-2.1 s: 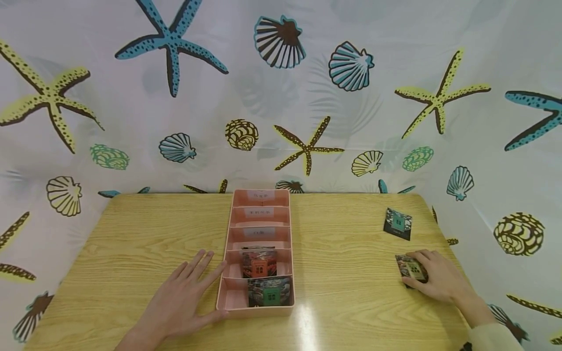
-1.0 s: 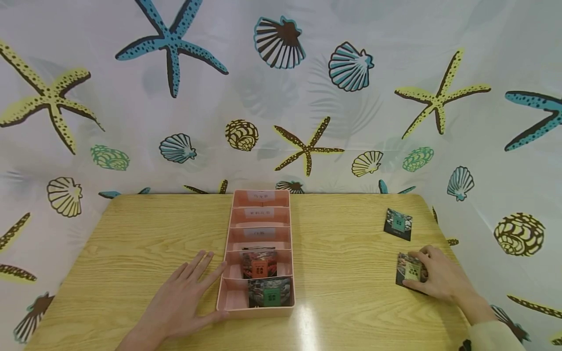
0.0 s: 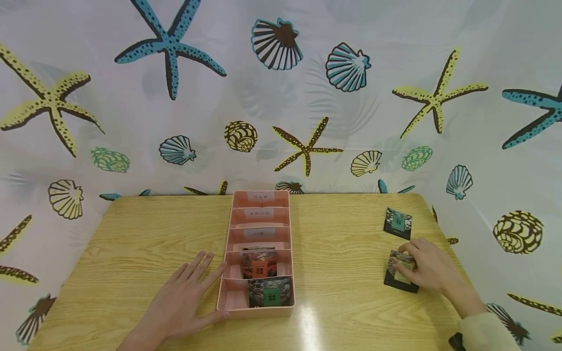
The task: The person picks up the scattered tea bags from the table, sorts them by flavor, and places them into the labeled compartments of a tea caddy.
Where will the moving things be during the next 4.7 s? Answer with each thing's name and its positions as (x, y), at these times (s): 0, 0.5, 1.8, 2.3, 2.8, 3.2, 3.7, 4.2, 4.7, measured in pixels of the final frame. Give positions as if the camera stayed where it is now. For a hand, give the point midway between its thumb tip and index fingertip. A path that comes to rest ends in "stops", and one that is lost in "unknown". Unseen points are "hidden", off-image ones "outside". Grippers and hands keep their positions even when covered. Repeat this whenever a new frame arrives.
dark tea bag with yellow label: (402, 271) (393, 266) (338, 235) (320, 224) (304, 209) (292, 198) (277, 194) (270, 203) (273, 202)
right hand: (370, 251) (363, 248) (319, 228) (305, 217) (293, 203) (283, 193) (268, 189) (258, 196) (257, 198)

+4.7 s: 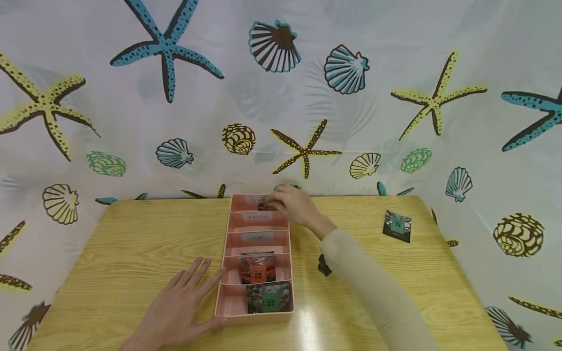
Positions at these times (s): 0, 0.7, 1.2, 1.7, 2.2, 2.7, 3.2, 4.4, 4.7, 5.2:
dark tea bag with teal label: (397, 226) (397, 226) (397, 226) (397, 226) (397, 226) (397, 226) (395, 223) (390, 234) stops
right hand: (255, 201) (266, 202) (287, 203) (310, 207) (337, 209) (354, 210) (360, 214) (355, 219) stops

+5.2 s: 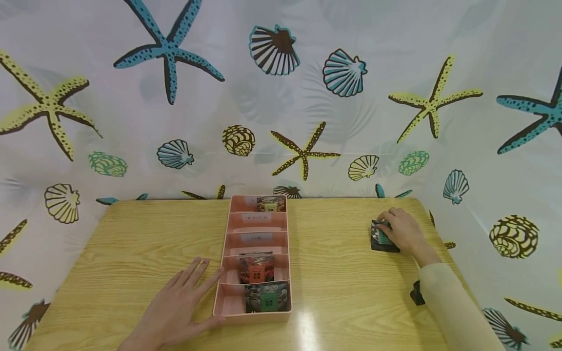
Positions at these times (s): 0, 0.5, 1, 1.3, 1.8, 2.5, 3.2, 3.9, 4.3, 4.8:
dark tea bag with teal label: (385, 236) (380, 233) (369, 226) (361, 226) (348, 219) (322, 213) (300, 207) (276, 208) (270, 217) (267, 225)
right hand: (354, 219) (353, 217) (346, 215) (340, 214) (329, 208) (306, 202) (289, 196) (268, 197) (260, 204) (255, 214)

